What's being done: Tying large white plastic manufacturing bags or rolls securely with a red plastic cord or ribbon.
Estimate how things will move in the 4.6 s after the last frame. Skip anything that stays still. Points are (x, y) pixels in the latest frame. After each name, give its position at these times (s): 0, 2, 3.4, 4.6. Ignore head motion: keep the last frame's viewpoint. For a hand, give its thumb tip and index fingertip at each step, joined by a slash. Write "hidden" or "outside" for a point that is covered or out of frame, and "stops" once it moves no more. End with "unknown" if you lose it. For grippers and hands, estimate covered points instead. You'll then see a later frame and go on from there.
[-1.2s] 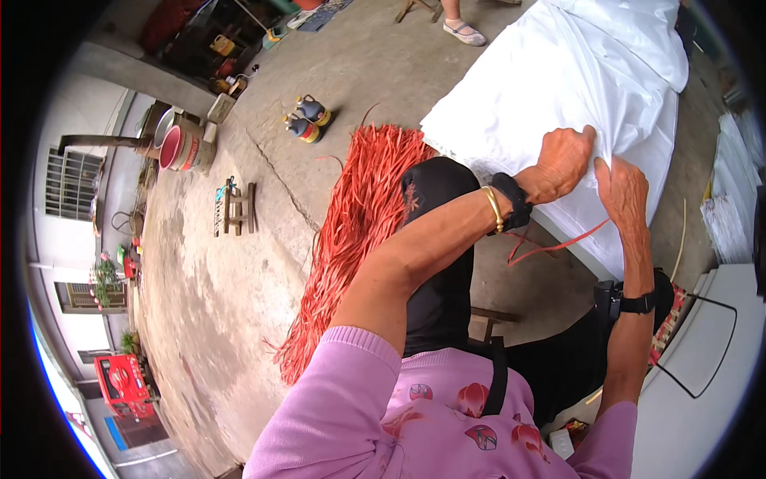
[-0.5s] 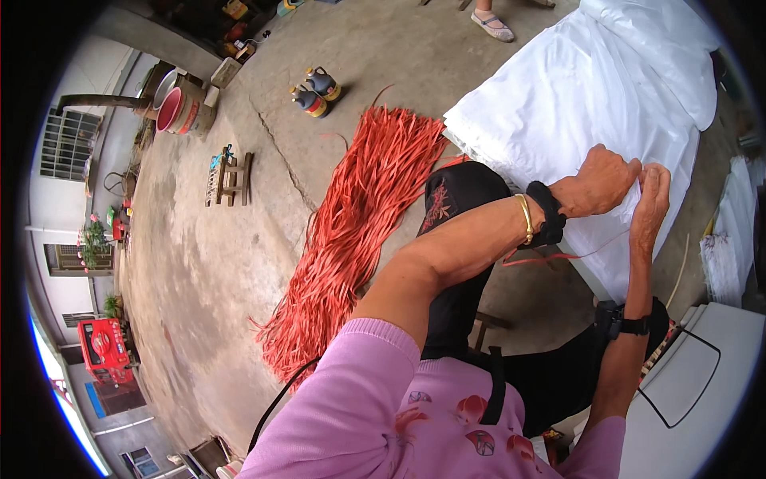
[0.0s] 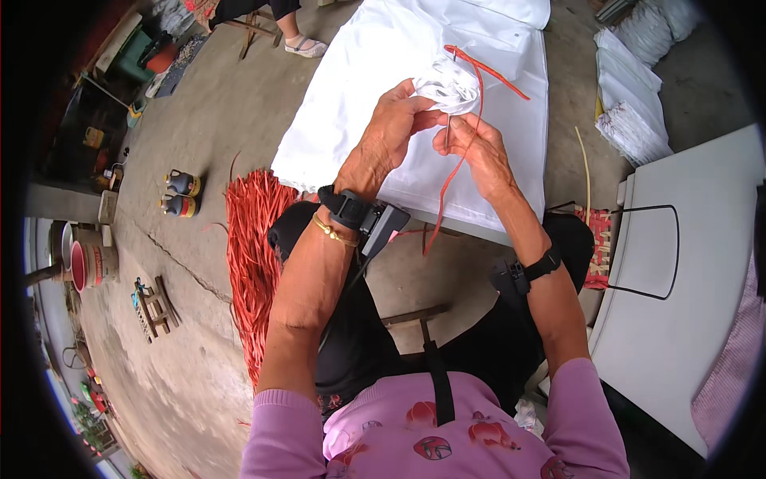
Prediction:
white plastic bag: (425, 54) (394, 50) outside outside
red plastic cord: (476, 114) (451, 180) outside outside
thin bamboo strip: (586, 171) (586, 171) (569, 52) (594, 172)
left hand: (430, 99)/(436, 87) (355, 100)/(357, 89) (396, 113)/(393, 112) (209, 229)/(214, 226)
right hand: (450, 122)/(440, 131) (583, 340)/(576, 340) (584, 145)/(582, 150) (615, 230)/(601, 224)

